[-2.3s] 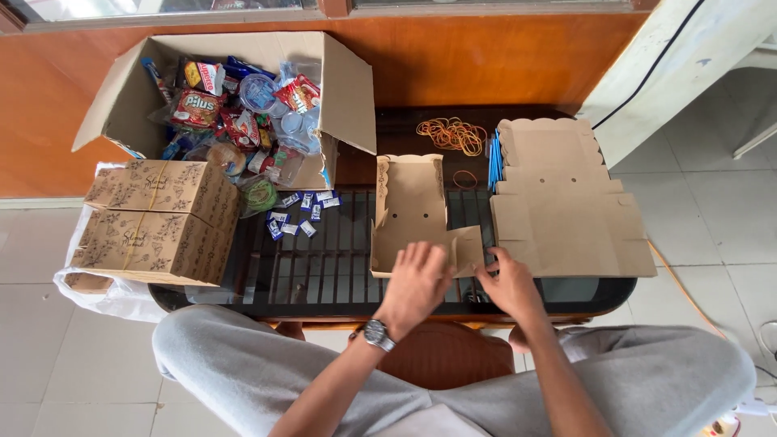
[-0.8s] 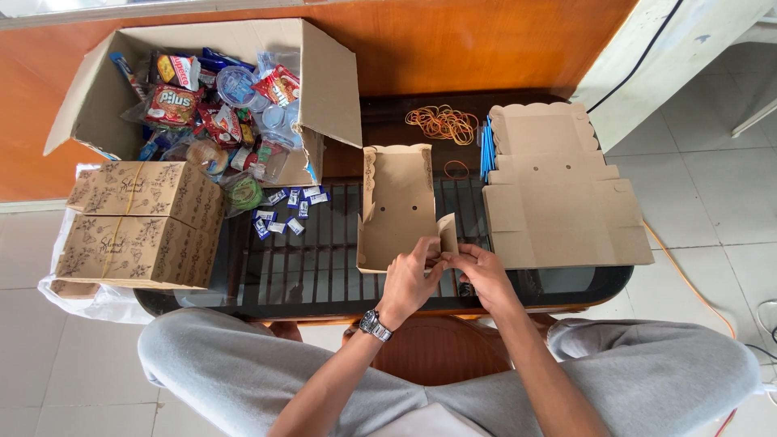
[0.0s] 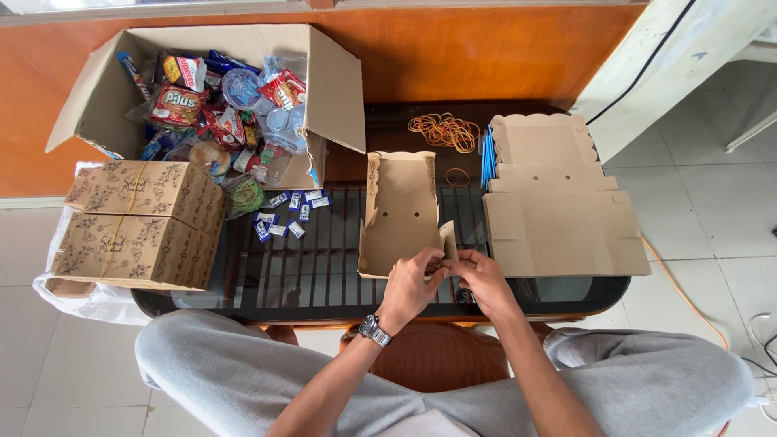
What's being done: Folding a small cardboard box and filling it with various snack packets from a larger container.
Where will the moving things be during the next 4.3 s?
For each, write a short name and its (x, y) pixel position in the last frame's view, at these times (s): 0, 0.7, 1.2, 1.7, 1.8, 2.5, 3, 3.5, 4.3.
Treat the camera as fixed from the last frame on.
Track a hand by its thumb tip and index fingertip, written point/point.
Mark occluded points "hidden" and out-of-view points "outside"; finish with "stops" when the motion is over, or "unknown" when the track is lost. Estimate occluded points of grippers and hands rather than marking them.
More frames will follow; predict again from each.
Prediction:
left hand: (443, 270)/(442, 257) (435, 266)/(435, 255) (434, 269)/(434, 259) (436, 267)/(435, 255) (435, 265)/(435, 253) (428, 267)/(430, 254) (379, 248)/(358, 213) (381, 252)/(375, 211) (383, 252)/(383, 229)
right hand: (447, 263)/(450, 256) (445, 266)/(445, 255) (445, 266)/(443, 256) (442, 265)/(444, 258) (446, 263)/(442, 258) (441, 262)/(443, 246) (423, 244)/(446, 214) (447, 241)/(436, 215) (443, 250)/(432, 222)

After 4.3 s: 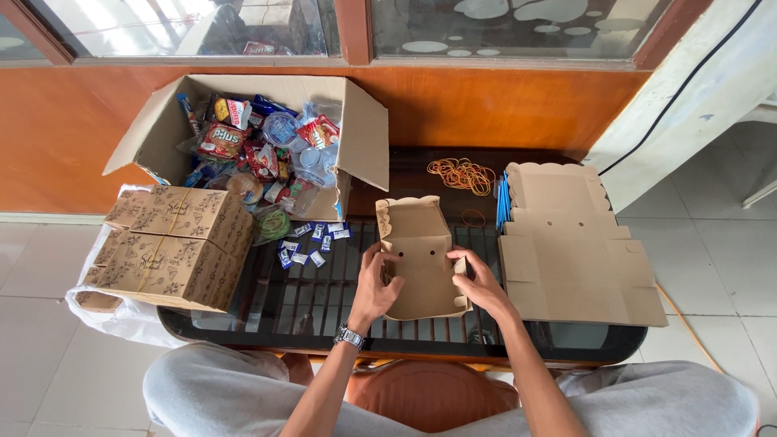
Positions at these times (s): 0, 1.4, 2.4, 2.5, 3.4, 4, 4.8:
small brown cardboard snack box: (420, 256) (449, 275) (451, 275) (451, 276) (451, 275) (450, 274) (451, 267)
left hand: (398, 284)/(399, 262) (421, 286)/(412, 260) (401, 294)/(396, 270) (397, 293)/(394, 272) (404, 285)/(402, 275) (407, 292)/(404, 276) (418, 309)/(407, 272)
right hand: (456, 285)/(446, 258) (419, 283)/(420, 294) (422, 287)/(416, 286) (421, 287)/(415, 285) (418, 290)/(415, 284) (419, 287)/(414, 283) (425, 285)/(419, 278)

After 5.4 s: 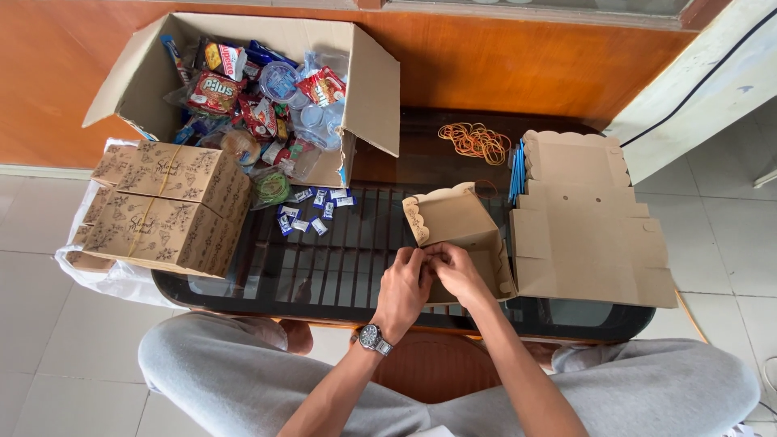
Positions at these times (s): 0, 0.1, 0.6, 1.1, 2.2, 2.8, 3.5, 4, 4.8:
small brown cardboard snack box: (459, 242) (460, 240) (462, 241) (464, 239) (460, 241) (443, 255) stops
left hand: (425, 270)/(425, 260) (425, 272)/(425, 260) (426, 270)/(424, 255) (422, 270)/(423, 251) (421, 263)/(418, 247) (400, 258)/(398, 245) (481, 256)/(469, 252) (468, 271)/(473, 259) (477, 265)/(478, 264)
right hand: (431, 258)/(420, 252) (430, 258)/(420, 252) (427, 257)/(420, 256) (428, 257)/(422, 251) (433, 255)/(420, 245) (450, 253)/(445, 244) (484, 269)/(480, 268) stops

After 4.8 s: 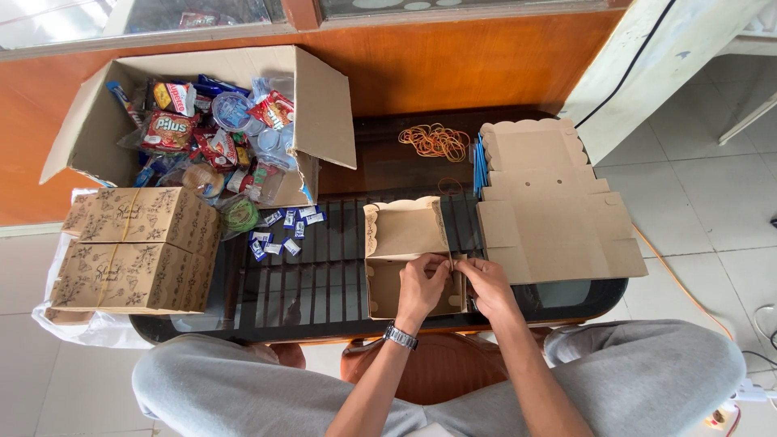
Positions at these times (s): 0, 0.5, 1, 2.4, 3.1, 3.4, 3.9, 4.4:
small brown cardboard snack box: (409, 256) (409, 255) (408, 255) (408, 258) (412, 264) (410, 269) (413, 276) (416, 277)
left hand: (446, 263)/(448, 262) (445, 264)/(446, 263) (450, 259)/(451, 263) (440, 265)/(442, 264) (367, 249)/(358, 220) (351, 249)/(351, 227) (374, 253)/(358, 236) (368, 260)/(365, 239)
right hand: (455, 262)/(454, 270) (457, 258)/(455, 260) (455, 259)/(457, 264) (449, 265)/(453, 267) (431, 251)/(464, 223) (456, 239)/(462, 201) (446, 248)/(456, 223) (412, 266)/(420, 263)

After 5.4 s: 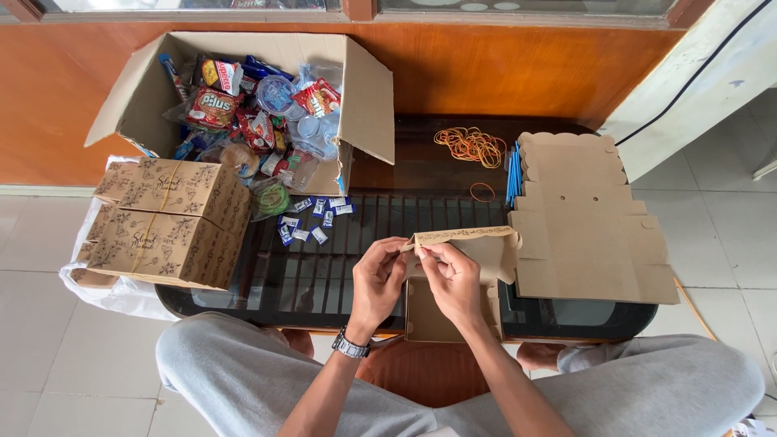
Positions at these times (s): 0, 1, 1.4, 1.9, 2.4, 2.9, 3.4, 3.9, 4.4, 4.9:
small brown cardboard snack box: (459, 277) (456, 269) (458, 269) (461, 271) (461, 267) (459, 251) (446, 242) (442, 238) (426, 249) (414, 263)
left hand: (403, 258)/(410, 247) (402, 247)/(406, 246) (403, 248)/(408, 253) (407, 249)/(411, 247) (413, 252)/(415, 235) (417, 250)/(406, 231) (401, 242)/(394, 224) (393, 234)/(391, 216) (379, 224)/(378, 212) (367, 223)/(361, 217)
right hand: (421, 253)/(418, 253) (416, 252)/(417, 252) (411, 256)/(414, 251) (415, 257)/(416, 251) (419, 251)/(418, 248) (419, 262)/(407, 244) (492, 227)/(510, 195) (465, 223)/(486, 196) (481, 234)/(477, 214) (469, 253)/(468, 243)

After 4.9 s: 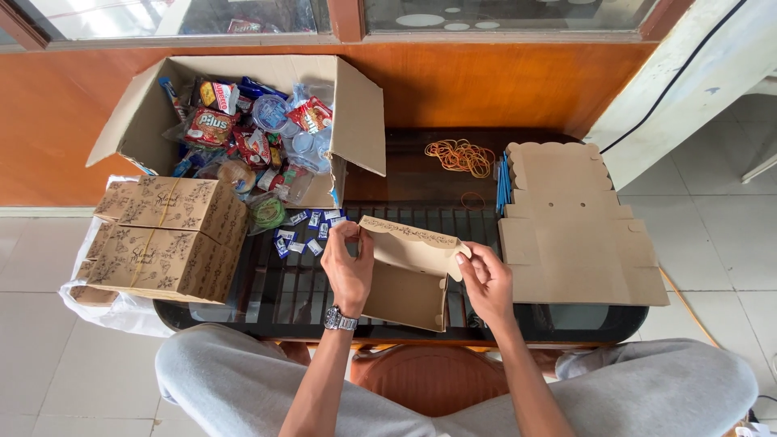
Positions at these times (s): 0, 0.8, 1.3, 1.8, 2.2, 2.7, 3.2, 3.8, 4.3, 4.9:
small brown cardboard snack box: (408, 269) (406, 270) (404, 269) (399, 272) (400, 272) (397, 268) (397, 268) (405, 268) (411, 268) (414, 251)
left hand: (361, 232)/(355, 226) (444, 259)/(446, 256) (451, 264)/(456, 259) (449, 263)/(451, 258) (447, 261)/(451, 263) (444, 259)/(447, 261) (439, 263)/(451, 251) (383, 267)/(390, 259) (390, 268)/(387, 255) (406, 269)/(394, 244)
right hand: (461, 258)/(460, 249) (460, 258)/(458, 255) (458, 260)/(456, 256) (458, 258)/(453, 255) (456, 260)/(452, 257) (453, 265)/(448, 259) (448, 263)/(457, 248) (449, 254)/(459, 238) (441, 264)/(438, 256) (415, 271)/(427, 243)

